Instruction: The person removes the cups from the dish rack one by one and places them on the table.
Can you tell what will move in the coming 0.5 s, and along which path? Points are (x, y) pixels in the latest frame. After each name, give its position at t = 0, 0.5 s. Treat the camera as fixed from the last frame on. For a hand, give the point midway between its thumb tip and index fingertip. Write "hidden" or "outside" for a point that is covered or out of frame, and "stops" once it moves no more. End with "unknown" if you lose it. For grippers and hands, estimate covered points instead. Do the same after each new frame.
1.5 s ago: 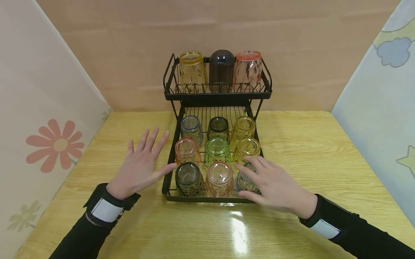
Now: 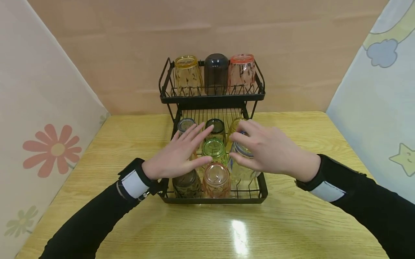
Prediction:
clear blue glass cup: (244, 160) (214, 150)
left hand: (214, 141) (194, 128)
right hand: (235, 150) (204, 143)

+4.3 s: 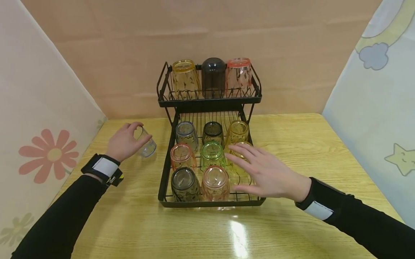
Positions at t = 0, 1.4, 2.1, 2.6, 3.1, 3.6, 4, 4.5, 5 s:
clear blue glass cup: (145, 143) (155, 131) (151, 129) stops
yellow glass cup: (240, 156) (240, 156) (240, 156) (240, 156) (239, 156) (240, 154) (240, 149) (232, 148) (211, 150)
left hand: (147, 132) (160, 120) (146, 122) (144, 137) (150, 156) (151, 166) (149, 169) (148, 164) (157, 153)
right hand: (232, 173) (249, 161) (239, 157) (231, 156) (231, 156) (232, 152) (232, 145) (223, 142) (199, 143)

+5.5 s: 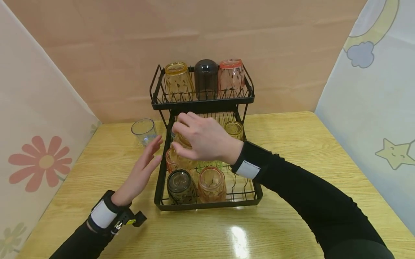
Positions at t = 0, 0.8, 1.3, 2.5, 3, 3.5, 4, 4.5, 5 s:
yellow glass cup: (185, 149) (165, 147) (162, 149) (122, 147) (124, 139) stops
left hand: (162, 145) (160, 137) (150, 136) (125, 142) (128, 135) (129, 133) (130, 132) (117, 129) (124, 136)
right hand: (178, 139) (163, 135) (174, 146) (233, 157) (247, 151) (248, 148) (245, 142) (234, 133) (223, 127)

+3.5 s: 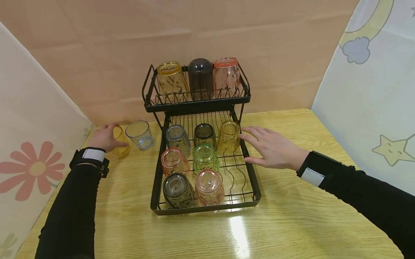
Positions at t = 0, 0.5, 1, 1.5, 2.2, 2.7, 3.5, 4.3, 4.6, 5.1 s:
yellow glass cup: (228, 137) (228, 137) (228, 137) (228, 137) (228, 137) (228, 137) (225, 137) (222, 140) (206, 145) (179, 149)
left hand: (123, 135) (123, 135) (110, 132) (116, 140) (141, 151) (150, 146) (174, 144) (178, 141) (179, 139) (177, 134)
right hand: (245, 149) (242, 142) (230, 134) (219, 128) (215, 126) (217, 131) (219, 124) (213, 128) (203, 129) (180, 132)

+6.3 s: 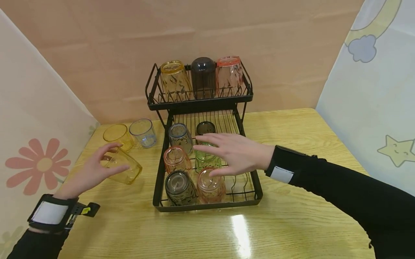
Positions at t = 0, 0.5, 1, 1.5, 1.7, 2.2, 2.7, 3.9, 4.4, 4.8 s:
yellow glass cup: (123, 165) (99, 163) (96, 149) (100, 144) (100, 143) (100, 141) (95, 142) stops
pale pink glass cup: (211, 186) (211, 186) (211, 186) (211, 186) (211, 186) (211, 186) (211, 186) (207, 188) (208, 180) (202, 173)
left hand: (124, 156) (104, 160) (99, 144) (102, 140) (102, 138) (99, 137) (97, 138) (153, 154) (166, 159) (172, 153)
right hand: (203, 162) (217, 162) (229, 167) (229, 177) (227, 181) (218, 187) (203, 196) (199, 191) (198, 180) (193, 166)

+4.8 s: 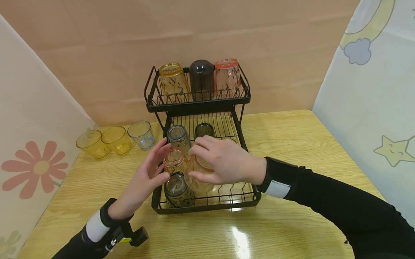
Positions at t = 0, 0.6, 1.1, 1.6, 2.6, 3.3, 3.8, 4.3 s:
pale pink glass cup: (201, 173) (173, 157) (158, 162) (129, 153) (142, 156) (141, 156) stops
left hand: (171, 154) (167, 141) (152, 147) (122, 139) (150, 151) (146, 150) (143, 152) (146, 148)
right hand: (192, 167) (168, 153) (160, 163) (182, 187) (195, 163) (189, 156) (188, 160) (193, 161)

